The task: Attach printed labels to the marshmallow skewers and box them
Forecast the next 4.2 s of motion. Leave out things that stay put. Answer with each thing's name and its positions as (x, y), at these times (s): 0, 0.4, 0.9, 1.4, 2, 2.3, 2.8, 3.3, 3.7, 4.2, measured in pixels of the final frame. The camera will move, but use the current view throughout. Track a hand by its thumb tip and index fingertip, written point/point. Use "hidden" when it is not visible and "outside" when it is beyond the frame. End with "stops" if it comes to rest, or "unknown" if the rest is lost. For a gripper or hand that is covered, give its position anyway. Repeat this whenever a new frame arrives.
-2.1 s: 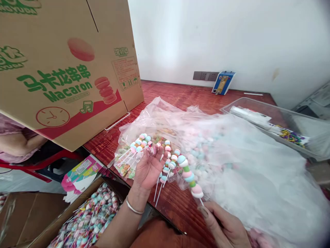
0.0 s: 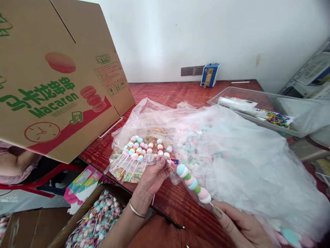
pastel marshmallow skewer: (192, 183) (199, 187) (199, 194) (206, 193) (230, 170) (225, 171) (235, 185) (230, 174) (221, 178) (235, 190)
clear printed wrapper sleeve: (160, 161) (164, 163) (166, 165) (172, 167) (189, 182) (201, 183) (193, 171) (210, 182) (208, 185) (192, 171)
left hand: (164, 159)/(164, 160) (171, 163)/(169, 161) (178, 169)/(177, 166) (176, 166)/(174, 166) (199, 187)/(196, 182) (212, 189)/(211, 182) (199, 170)/(194, 177) (214, 183)/(207, 188) (222, 192)/(214, 196) (200, 172)/(195, 178)
right hand: (214, 212)/(201, 208) (222, 217)/(216, 220) (224, 217)/(212, 225) (232, 220)/(222, 230) (221, 194)/(215, 188) (218, 190)/(214, 191) (244, 212)/(229, 205) (228, 199)/(224, 185) (231, 200)/(228, 207) (259, 225)/(245, 207)

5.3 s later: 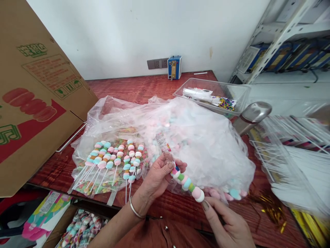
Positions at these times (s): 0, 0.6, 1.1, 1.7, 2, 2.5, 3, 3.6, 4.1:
pastel marshmallow skewer: (186, 183) (189, 172) (186, 164) (185, 162) (186, 161) (185, 162) (186, 162) (185, 156) (181, 159)
clear printed wrapper sleeve: (167, 150) (176, 146) (173, 142) (177, 142) (179, 144) (176, 146) (180, 148) (179, 143) (174, 143)
left hand: (174, 163)/(173, 158) (186, 164)/(187, 159) (176, 143)/(181, 143) (176, 145)/(185, 148) (178, 148)/(188, 153) (176, 141)/(183, 143) (176, 144)/(187, 148) (181, 146)/(188, 149) (178, 141)/(182, 140)
right hand: (205, 206)/(197, 198) (200, 199)/(194, 189) (199, 190)/(197, 183) (196, 185)/(190, 188) (198, 191)/(193, 185) (200, 188)/(198, 181) (197, 185)/(194, 190) (197, 180)/(194, 173) (196, 182)/(188, 186)

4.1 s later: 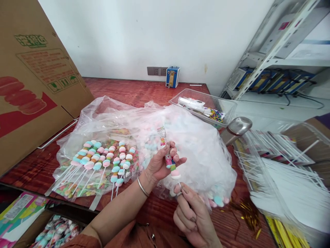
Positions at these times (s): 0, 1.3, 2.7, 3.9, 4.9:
pastel marshmallow skewer: (171, 163) (177, 163) (177, 165) (186, 146) (179, 150)
clear printed wrapper sleeve: (166, 147) (176, 155) (175, 158) (186, 146) (179, 150)
left hand: (170, 146)/(173, 145) (173, 148)/(181, 152) (183, 157)/(187, 157) (189, 167)/(181, 160) (186, 166)/(185, 165)
right hand: (183, 186)/(175, 190) (185, 182)/(180, 189) (181, 183)/(178, 184) (189, 179)/(185, 176) (187, 183)/(180, 187)

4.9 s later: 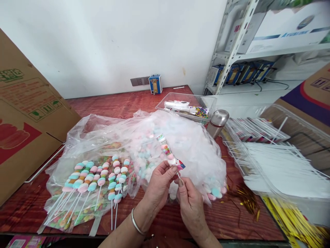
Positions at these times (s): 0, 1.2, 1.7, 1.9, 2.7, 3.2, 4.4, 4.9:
pastel marshmallow skewer: (168, 152) (160, 168) (162, 168) (166, 167) (158, 162) (157, 162) (162, 157) (182, 167)
clear printed wrapper sleeve: (168, 152) (161, 170) (163, 170) (166, 167) (158, 164) (157, 163) (162, 157) (182, 167)
left hand: (176, 166)/(177, 165) (157, 155)/(164, 157) (162, 154)/(165, 155) (164, 158)/(168, 156) (160, 179)/(161, 173) (157, 176)/(160, 177) (172, 170)/(178, 167) (192, 184)/(195, 181)
right hand: (181, 182)/(176, 188) (173, 186)/(169, 180) (170, 190)/(164, 183) (172, 186)/(167, 176) (165, 188)/(158, 174) (164, 187)/(158, 174) (174, 178)/(171, 177) (190, 190)/(185, 187)

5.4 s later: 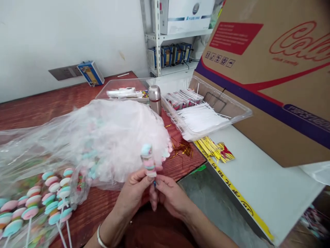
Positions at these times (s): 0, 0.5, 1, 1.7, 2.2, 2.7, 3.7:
pastel marshmallow skewer: (149, 163) (128, 149) (136, 170) (128, 150) (127, 149) (126, 157) (117, 177)
clear printed wrapper sleeve: (149, 163) (128, 149) (140, 167) (128, 150) (127, 149) (126, 157) (118, 178)
gold twist tie: hidden hidden hidden (121, 172) (122, 168) (122, 175) (121, 198)
left hand: (152, 175)/(156, 170) (134, 159)/(137, 158) (130, 171)/(136, 171) (121, 166)/(124, 167) (121, 170)/(124, 165) (120, 170)/(131, 169) (117, 196)/(124, 170)
right hand: (157, 178)/(156, 190) (186, 159)/(186, 162) (144, 165)/(146, 171) (124, 170)/(124, 171) (125, 167)/(126, 173) (120, 171)/(123, 174) (119, 195)/(125, 198)

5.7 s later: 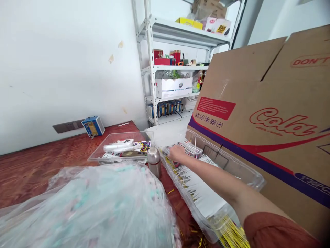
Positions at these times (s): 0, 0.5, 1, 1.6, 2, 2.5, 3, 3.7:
thick bundle of printed wrappers: (170, 156) (170, 156) (181, 153) (166, 209) (163, 222) (165, 228) (165, 232) (172, 227)
thin stack of printed wrappers: hidden hidden hidden hidden hidden hidden (176, 218) outside
right hand: (165, 147)/(166, 142) (165, 152)/(168, 149) (180, 153)/(179, 146) (176, 199)/(171, 186) (169, 206)/(169, 195) (177, 207)/(169, 190) (177, 212)/(171, 212) outside

